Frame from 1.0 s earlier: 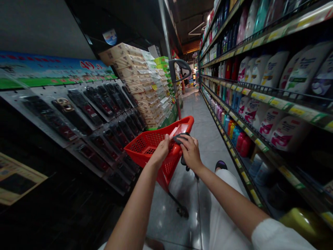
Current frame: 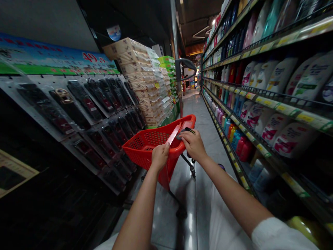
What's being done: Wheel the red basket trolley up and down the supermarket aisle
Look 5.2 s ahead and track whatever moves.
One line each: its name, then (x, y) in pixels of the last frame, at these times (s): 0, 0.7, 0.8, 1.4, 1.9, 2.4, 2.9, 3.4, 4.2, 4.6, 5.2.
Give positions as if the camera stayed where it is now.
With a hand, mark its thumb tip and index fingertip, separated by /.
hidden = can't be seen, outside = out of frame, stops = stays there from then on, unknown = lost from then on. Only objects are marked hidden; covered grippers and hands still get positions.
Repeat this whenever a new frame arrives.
red basket trolley: (158, 149) (159, 148) (159, 148) (157, 148) (158, 150) (158, 152) (158, 157) (155, 164) (153, 174) (158, 174) (168, 178)
dark grey cleaning cloth: (187, 134) (188, 146) (190, 144) (194, 137) (192, 139) (190, 137) (191, 136) (189, 134) (184, 134) (185, 134) (187, 133)
left hand: (168, 143)/(167, 154) (174, 138)/(175, 149) (175, 138)/(177, 147) (170, 139)/(176, 141) (165, 148)/(164, 149) (176, 146)/(173, 143) (183, 146)/(179, 141) (173, 157)/(173, 157) (183, 165)/(185, 166) (189, 164)/(193, 160) (186, 160)/(187, 156)
right hand: (182, 137)/(176, 137) (190, 141)/(187, 134) (192, 138)/(188, 131) (191, 136)/(186, 131) (191, 140)/(185, 135) (190, 142)/(184, 135) (192, 142)/(185, 134) (190, 137)/(184, 133) (179, 135)/(177, 134) (185, 136)/(181, 134) (189, 134)/(182, 130)

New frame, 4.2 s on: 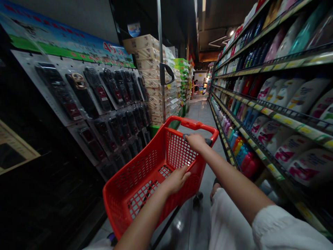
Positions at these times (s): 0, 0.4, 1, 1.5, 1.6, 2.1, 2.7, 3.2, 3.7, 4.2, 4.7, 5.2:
red basket trolley: (157, 177) (162, 178) (170, 184) (172, 186) (172, 185) (179, 186) (180, 192) (177, 188) (181, 190) (179, 189) (175, 191) (176, 190)
dark grey cleaning cloth: (194, 140) (195, 139) (197, 138) (191, 136) (189, 136) (185, 134) (182, 138) (162, 145) (176, 139) (167, 143) (167, 141) (185, 136)
left hand: (190, 173)/(192, 174) (197, 173)/(201, 169) (194, 168)/(194, 163) (148, 160)/(154, 145) (148, 162)/(154, 146) (149, 166)/(151, 152) (146, 164)/(143, 154) (145, 165)/(143, 155) (149, 165)/(146, 153) (149, 165)/(145, 154) (147, 166)/(143, 155) (149, 166)/(142, 154)
right hand: (189, 140)/(186, 138) (195, 141)/(190, 139) (199, 140)/(191, 135) (193, 137)/(188, 132) (189, 136)/(184, 132) (186, 135)/(182, 132) (184, 139)/(178, 137) (153, 143)/(151, 141) (177, 142)/(171, 137) (157, 141)/(156, 140) (165, 143)/(159, 138) (186, 137)/(186, 134)

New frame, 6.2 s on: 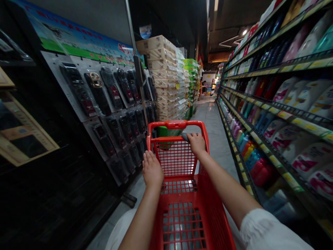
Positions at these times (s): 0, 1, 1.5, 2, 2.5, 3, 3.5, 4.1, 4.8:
dark grey cleaning cloth: (189, 138) (203, 144) (202, 135) (203, 142) (197, 121) (185, 122) (169, 123) (177, 123) (196, 122)
right hand: (191, 139)/(187, 136) (206, 150)/(200, 142) (203, 141)/(201, 134) (206, 150)/(202, 141) (197, 120)/(197, 118) (183, 119)/(182, 118) (162, 124)/(164, 123) (169, 122)/(169, 123) (192, 122)/(187, 120)

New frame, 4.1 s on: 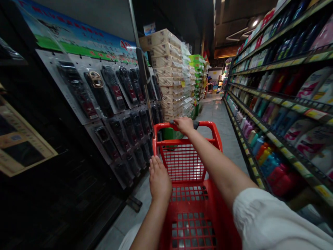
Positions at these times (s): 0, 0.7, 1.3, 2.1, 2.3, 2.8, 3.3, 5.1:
dark grey cleaning cloth: (184, 124) (206, 123) (215, 132) (202, 121) (186, 122) (181, 127) (192, 128) (168, 132)
right hand: (175, 124)/(176, 124) (201, 123)/(195, 121) (213, 136)/(209, 138) (198, 120)/(199, 121) (182, 120)/(183, 121) (178, 133)/(172, 130) (196, 133)/(188, 130) (172, 135)/(164, 133)

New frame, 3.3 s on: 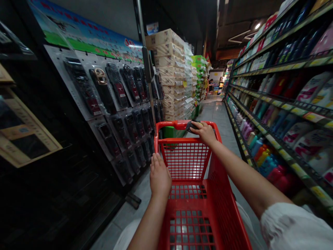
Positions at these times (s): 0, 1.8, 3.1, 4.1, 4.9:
red basket trolley: (190, 193) (191, 194) (185, 194) stops
dark grey cleaning cloth: (193, 127) (170, 130) (168, 122) (155, 135) (154, 128)
left hand: (163, 168)/(158, 154) (162, 169)/(158, 155) (158, 171)/(153, 157) (157, 172)/(150, 159) (159, 172)/(153, 158)
right hand: (197, 132)/(190, 129) (173, 134)/(166, 131) (167, 125)/(162, 121) (157, 137)/(149, 131) unknown

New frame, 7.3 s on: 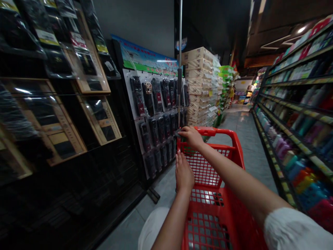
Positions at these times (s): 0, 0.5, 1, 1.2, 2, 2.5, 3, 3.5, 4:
red basket trolley: (210, 194) (207, 195) (202, 187) (202, 187) (209, 192) (209, 192) (212, 196) (210, 193) (204, 184)
dark grey cleaning cloth: (184, 135) (183, 128) (177, 68) (178, 78) (184, 141) (193, 146) (213, 146) (222, 146) (214, 158)
left hand: (185, 164)/(183, 152) (186, 161)/(182, 153) (185, 164)/(181, 155) (185, 163)/(181, 154) (187, 161)/(182, 152) (188, 161)/(183, 153) (188, 160)/(185, 151) (187, 158)/(183, 149) (182, 158)/(178, 149)
right hand: (183, 136)/(177, 134) (184, 130)/(176, 128) (175, 78)/(173, 65) (178, 91)/(171, 80) (185, 147)/(178, 143) (186, 144)/(182, 141) (211, 147)/(205, 142) (220, 147)/(214, 139) (214, 166)/(214, 153)

